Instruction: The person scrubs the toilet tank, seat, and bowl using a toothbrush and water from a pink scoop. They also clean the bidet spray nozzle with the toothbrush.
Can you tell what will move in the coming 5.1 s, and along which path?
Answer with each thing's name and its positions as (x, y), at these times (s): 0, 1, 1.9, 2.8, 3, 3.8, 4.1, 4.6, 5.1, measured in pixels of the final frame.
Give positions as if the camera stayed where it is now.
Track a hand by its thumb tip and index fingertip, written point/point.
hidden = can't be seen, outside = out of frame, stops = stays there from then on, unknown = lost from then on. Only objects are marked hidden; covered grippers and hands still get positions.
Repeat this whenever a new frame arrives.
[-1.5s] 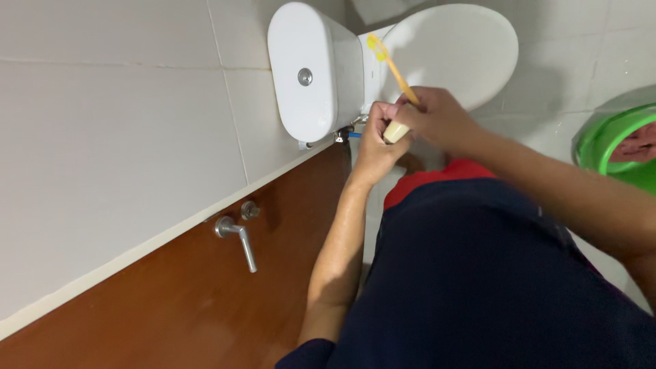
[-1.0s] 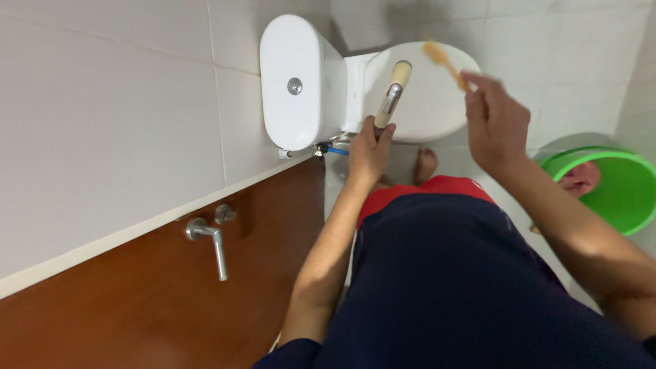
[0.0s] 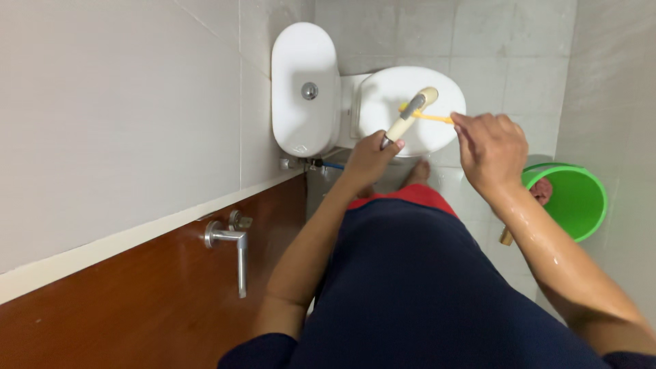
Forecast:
yellow toothbrush: (433, 118) (431, 114) (448, 119) (438, 121) (434, 118) (448, 125) (451, 125) (449, 125) (465, 126)
cream bidet sprayer with hose: (407, 118) (407, 98) (401, 98) (412, 109) (421, 116) (420, 122) (417, 123) (423, 121) (426, 129)
left hand: (403, 141)/(387, 151) (397, 111)/(396, 132) (393, 111)/(390, 138) (400, 120)/(389, 144) (407, 124)/(390, 145) (411, 132)/(393, 143) (408, 134)/(391, 144) (411, 133)/(393, 141) (416, 143)/(395, 140)
right hand: (453, 126)/(450, 116) (446, 128)/(443, 118) (457, 131)/(454, 123) (452, 130)/(448, 119) (459, 128)/(457, 121) (482, 120)/(482, 116) (480, 119)/(483, 116) (481, 122)/(483, 121) (499, 126)/(504, 130)

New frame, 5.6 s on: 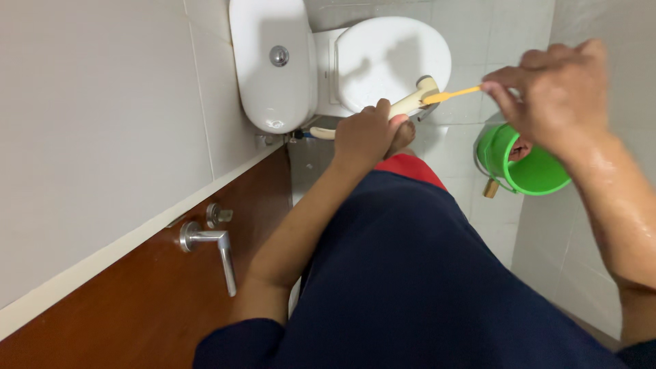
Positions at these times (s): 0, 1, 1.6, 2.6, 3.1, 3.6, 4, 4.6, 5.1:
yellow toothbrush: (458, 93) (450, 100) (448, 100) (459, 85) (444, 97) (485, 52) (453, 96) (485, 61) (353, 107)
cream bidet sprayer with hose: (410, 103) (412, 110) (415, 108) (409, 108) (409, 109) (410, 101) (407, 110) (402, 105) (319, 88)
left hand: (405, 119)/(380, 117) (408, 126)/(385, 121) (408, 125)/(384, 121) (404, 122)/(380, 120) (405, 123)/(382, 121) (399, 119)/(379, 117) (395, 125)/(376, 120) (384, 121)/(373, 116) (355, 113)/(349, 124)
right hand: (480, 89)/(492, 91) (468, 93)/(477, 85) (471, 95)/(478, 88) (479, 81)/(489, 74) (466, 89)/(478, 83) (505, 68)/(506, 69) (471, 99)/(477, 104) (505, 81)/(502, 83) (387, 99)/(388, 99)

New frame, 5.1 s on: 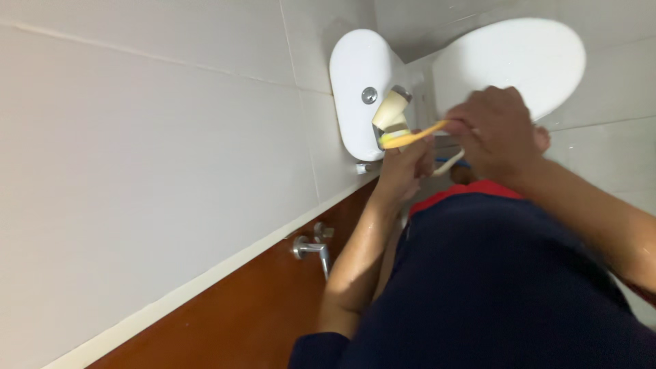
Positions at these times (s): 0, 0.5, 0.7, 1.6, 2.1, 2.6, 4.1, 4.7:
yellow toothbrush: (422, 133) (427, 121) (449, 113) (428, 128) (439, 110) (395, 129) (448, 122) (391, 122)
cream bidet sprayer with hose: (394, 121) (401, 135) (408, 133) (391, 144) (376, 144) (375, 143) (378, 142) (368, 141)
left hand: (430, 137)/(425, 148) (423, 139)/(422, 151) (426, 137)/(426, 153) (416, 144)/(413, 156) (413, 145)/(405, 160) (413, 147)/(409, 161) (389, 128)/(388, 129) (386, 130)/(378, 132)
right hand: (454, 122)/(459, 121) (460, 114)/(461, 118) (482, 122)/(476, 121) (470, 124)/(469, 123) (458, 119)/(456, 120) (423, 131)/(422, 130) (458, 133)/(456, 140) (414, 127)/(416, 129)

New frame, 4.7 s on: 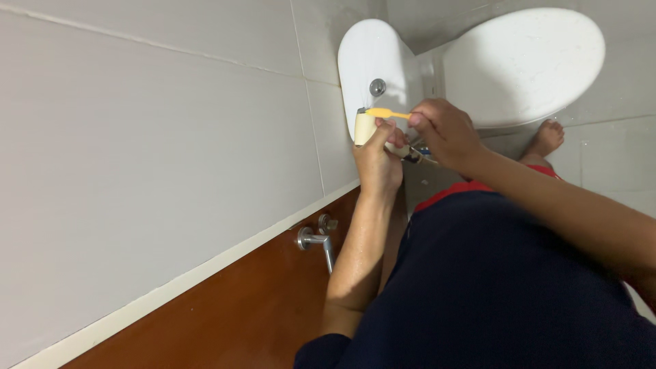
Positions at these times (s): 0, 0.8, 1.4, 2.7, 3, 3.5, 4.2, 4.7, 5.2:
yellow toothbrush: (396, 115) (393, 113) (395, 104) (418, 109) (449, 102) (476, 113) (469, 116) (524, 167) (545, 200)
cream bidet sprayer with hose: (372, 134) (379, 134) (378, 131) (387, 131) (370, 133) (412, 144) (433, 188) (504, 208) (520, 230)
left hand: (390, 123)/(382, 125) (399, 126)/(391, 127) (401, 126)/(394, 126) (408, 124)/(403, 122) (376, 115)/(374, 117) (396, 133)/(403, 134) (442, 192)/(434, 190) (520, 203)/(518, 208) (531, 228)/(515, 234)
right hand: (419, 120)/(421, 123) (415, 116)/(417, 118) (420, 108)/(419, 125) (429, 114)/(430, 118) (460, 109)/(463, 123) (449, 121)/(457, 124) (491, 130)/(488, 134) (561, 167)/(554, 161) (574, 193)/(568, 186)

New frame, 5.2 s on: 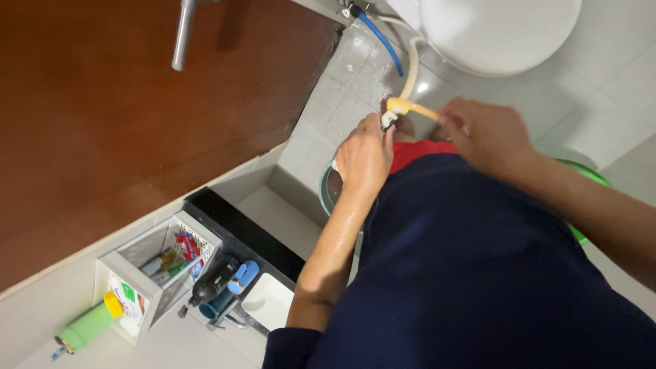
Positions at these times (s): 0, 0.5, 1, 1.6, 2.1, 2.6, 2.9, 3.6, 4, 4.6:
yellow toothbrush: (422, 111) (415, 102) (417, 89) (426, 69) (426, 98) (425, 122) (417, 135) (402, 155) (420, 133) (466, 88)
cream bidet sprayer with hose: (385, 124) (381, 121) (379, 149) (391, 149) (388, 128) (378, 160) (369, 180) (391, 232) (423, 209) (466, 166)
left hand: (393, 128)/(379, 125) (387, 131)/(372, 130) (389, 110)/(389, 117) (403, 106)/(403, 113) (401, 130)/(387, 121) (397, 150)/(385, 142) (390, 170)/(379, 168) (377, 194)/(397, 195) (409, 170)/(420, 168) (464, 126)/(469, 119)
right hand: (445, 117)/(446, 112) (437, 114)/(438, 110) (439, 99)/(438, 92) (445, 87)/(446, 81) (452, 97)/(454, 92) (447, 118)/(451, 112) (439, 128)/(444, 123) (422, 169)/(418, 164) (447, 127)/(441, 123) (495, 83)/(490, 83)

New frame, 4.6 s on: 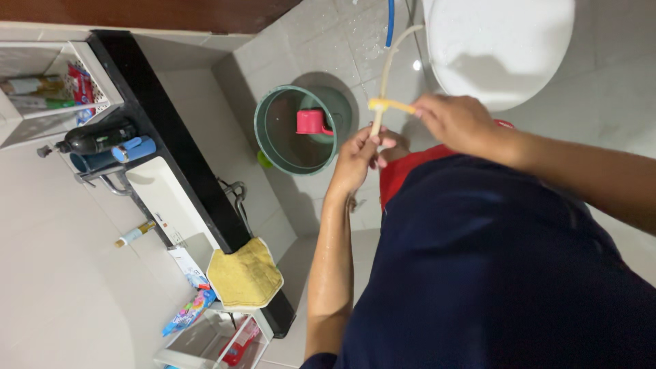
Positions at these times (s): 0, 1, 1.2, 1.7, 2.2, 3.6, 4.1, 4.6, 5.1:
yellow toothbrush: (398, 106) (400, 97) (396, 96) (390, 108) (446, 62) (394, 123) (383, 128) (388, 116) (395, 110)
cream bidet sprayer with hose: (360, 169) (361, 171) (359, 169) (358, 168) (340, 191) (370, 144) (368, 140) stops
left hand: (376, 136)/(386, 132) (367, 128)/(373, 144) (365, 127)/(373, 143) (367, 126)/(373, 144) (382, 133)/(376, 141) (363, 148)/(362, 147) (366, 145)/(364, 142) stops
right hand: (417, 117)/(417, 114) (413, 106)/(410, 120) (413, 100)/(410, 115) (411, 98)/(411, 112) (436, 85)/(439, 94) (411, 127)/(402, 121) (406, 131)/(397, 125) (410, 123)/(403, 117) (411, 113)/(402, 108)

